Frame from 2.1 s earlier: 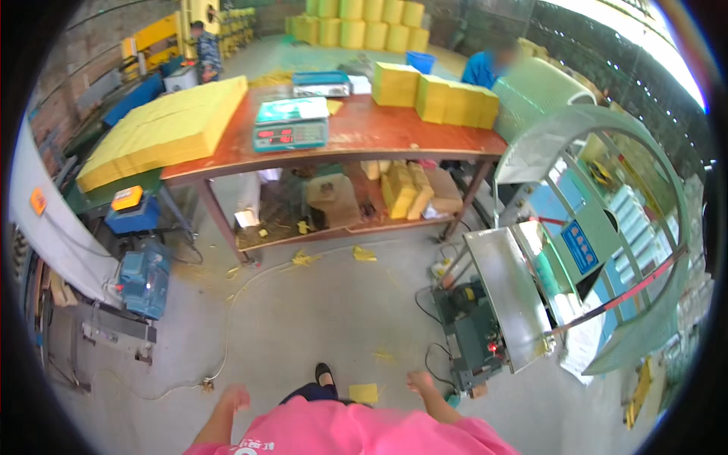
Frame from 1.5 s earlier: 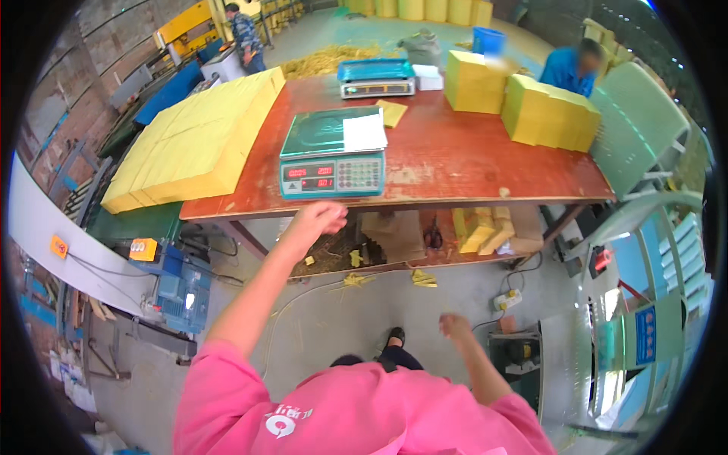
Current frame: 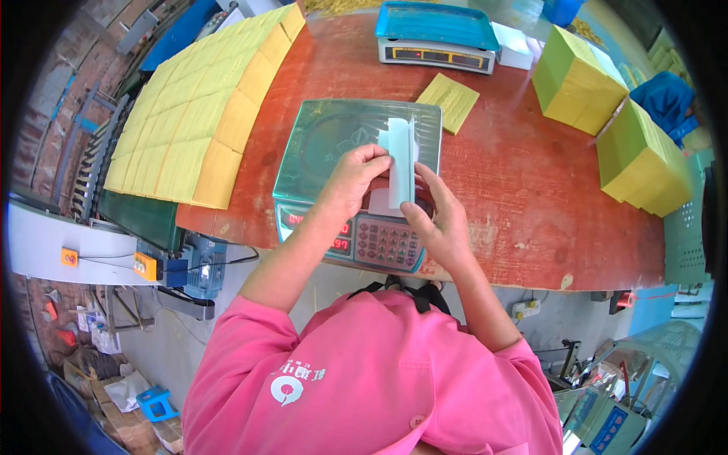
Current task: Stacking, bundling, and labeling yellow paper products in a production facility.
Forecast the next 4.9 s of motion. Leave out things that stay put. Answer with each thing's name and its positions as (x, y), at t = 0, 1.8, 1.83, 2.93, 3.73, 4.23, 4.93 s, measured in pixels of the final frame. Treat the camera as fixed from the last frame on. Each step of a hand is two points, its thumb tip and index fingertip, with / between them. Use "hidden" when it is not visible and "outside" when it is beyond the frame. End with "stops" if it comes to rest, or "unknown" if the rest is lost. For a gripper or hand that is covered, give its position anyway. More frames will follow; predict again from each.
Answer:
stack of yellow paper: (629, 159) (629, 159) (629, 159) (629, 159) (620, 167) (618, 197) (557, 312)
white paper sheet: (397, 159) (609, 180) (624, 182) (642, 128) (635, 136) (636, 171) (623, 303)
white paper sheet: (405, 163) (567, 194) (576, 199) (596, 221) (594, 224) (597, 269) (566, 316)
left hand: (394, 158)/(399, 158) (559, 148)/(570, 92) (579, 148)/(591, 97) (625, 110)/(624, 97) (632, 124)/(624, 121) (641, 153)/(630, 153) (639, 273)/(653, 258)
right hand: (405, 206)/(420, 168) (580, 202)/(579, 208) (590, 209)/(588, 217) (604, 229)/(605, 238) (604, 235)/(606, 243) (607, 267)/(602, 260) (571, 312)/(570, 299)

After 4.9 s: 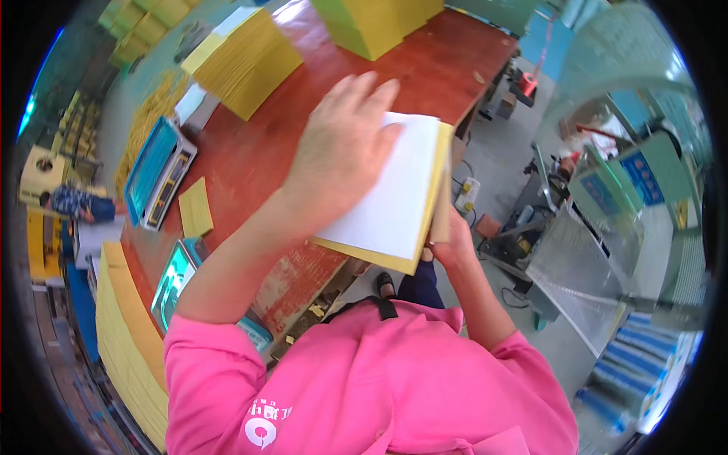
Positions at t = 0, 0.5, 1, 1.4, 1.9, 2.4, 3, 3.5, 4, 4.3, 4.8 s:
stack of yellow paper: (412, 233) (475, 273) (589, 304) (582, 296) (580, 297) (587, 298) (589, 297) (581, 300) (604, 275) (601, 279) (611, 278)
white paper sheet: (389, 196) (452, 195) (587, 281) hidden hidden hidden hidden hidden hidden hidden hidden
white paper sheet: (441, 210) (496, 244) (620, 304) (617, 318) (603, 315) (613, 315) (612, 316) (612, 317) hidden hidden hidden
left hand: (391, 126)/(389, 86) (449, 219)/(448, 183) (594, 281)/(594, 260) (579, 266)/(577, 264) (588, 271)/(580, 270) (585, 273)/(578, 272) (582, 276)/(575, 274) (576, 269)/(570, 272) (586, 272)/(584, 266) (582, 279)/(587, 268) (580, 274)/(583, 262)
right hand: (440, 203)/(427, 195) (517, 250)/(509, 244) (629, 309)/(624, 303) (615, 318)/(612, 314) (602, 316)/(602, 308) (618, 318)/(609, 311) (618, 318)/(616, 305) (616, 318)/(610, 312) (628, 306)/(632, 295) (621, 314)/(625, 308) (636, 301)/(649, 287)

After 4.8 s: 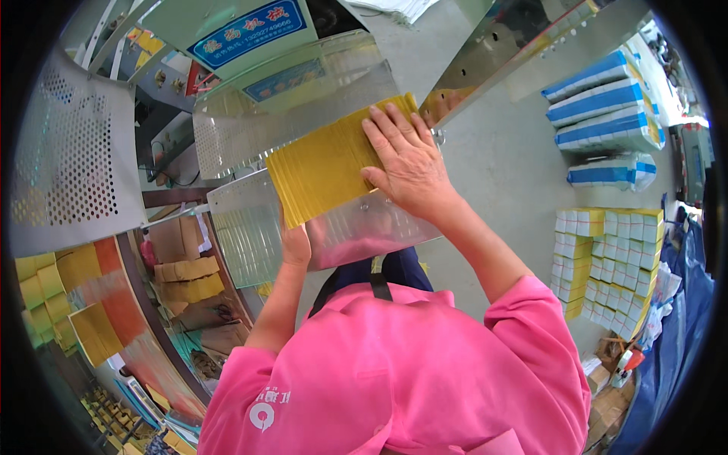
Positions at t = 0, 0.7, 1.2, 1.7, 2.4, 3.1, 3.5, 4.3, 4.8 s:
stack of yellow paper: (341, 162) (347, 157) (348, 196) (352, 193) (330, 172) (313, 142) (320, 136) (328, 135) (308, 177)
left hand: (302, 208)/(297, 191) (282, 199)/(288, 181) (274, 205)/(298, 205) (279, 210)/(289, 203) (262, 188)/(282, 172) (260, 154)/(260, 137) (268, 149)/(275, 137) (273, 144)/(290, 137) (260, 194)/(267, 192)
right hand: (367, 171)/(368, 124) (419, 176)/(410, 154) (410, 183)/(408, 175) (418, 169)/(411, 161) (393, 146)/(385, 126) (369, 119)/(359, 106) (374, 114)/(367, 102) (380, 115)/(367, 117) (356, 151)/(358, 144)

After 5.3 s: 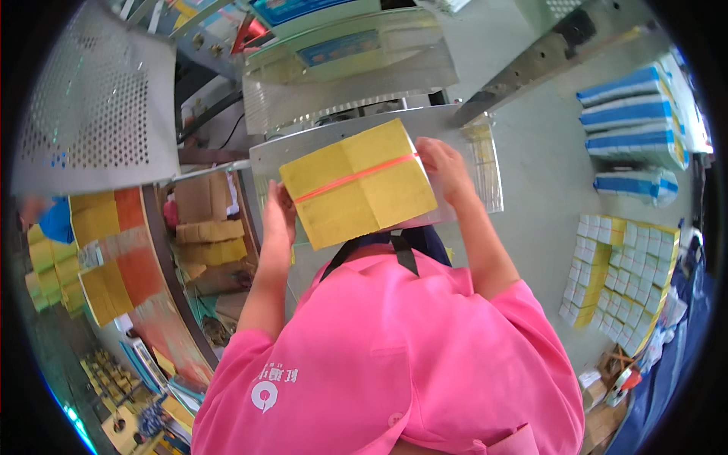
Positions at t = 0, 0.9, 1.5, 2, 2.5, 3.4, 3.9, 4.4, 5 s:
stack of yellow paper: (357, 183) (531, 314) (598, 304) (613, 283) (611, 261) (605, 250) (607, 249) hidden hidden
white paper sheet: (415, 155) (559, 278) (592, 316) (611, 288) (613, 259) hidden hidden hidden hidden
left hand: (268, 188)/(288, 182) (528, 255)/(531, 261) (603, 262)/(599, 271) (602, 257)/(601, 263) (596, 248)/(596, 249) (595, 239)/(588, 243) (552, 260)/(541, 252) (508, 368)/(508, 371) (485, 371)/(488, 369)
right hand: (426, 143)/(415, 146) (538, 319)/(534, 307) (595, 318)/(593, 314) (615, 287)/(612, 284) (616, 258)/(612, 256) (604, 256)/(596, 256) (580, 298)/(579, 293) (575, 301)/(572, 297) (507, 285)/(501, 280)

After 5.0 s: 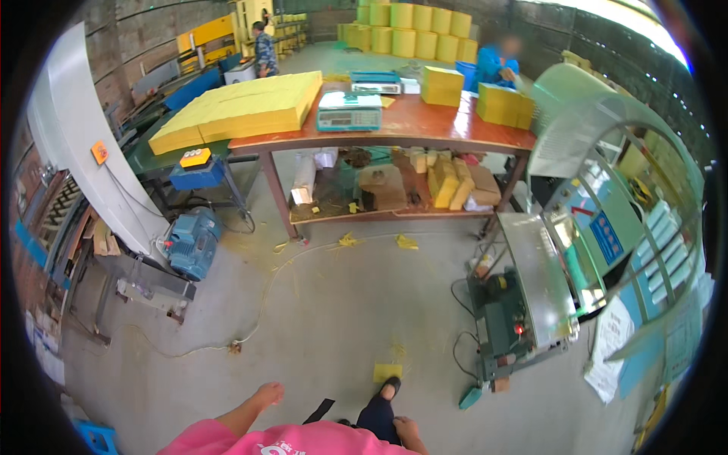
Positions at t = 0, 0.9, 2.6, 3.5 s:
small pile of white paper sheets: (367, 100) (367, 100) (370, 101) (340, 110)
left hand: (284, 387)/(283, 392) (331, 188)/(332, 195) (371, 115)/(368, 107) (355, 106)/(343, 105)
right hand: (393, 421)/(395, 417) (403, 281)/(403, 286) (377, 105)/(377, 105) (440, 165)/(436, 167)

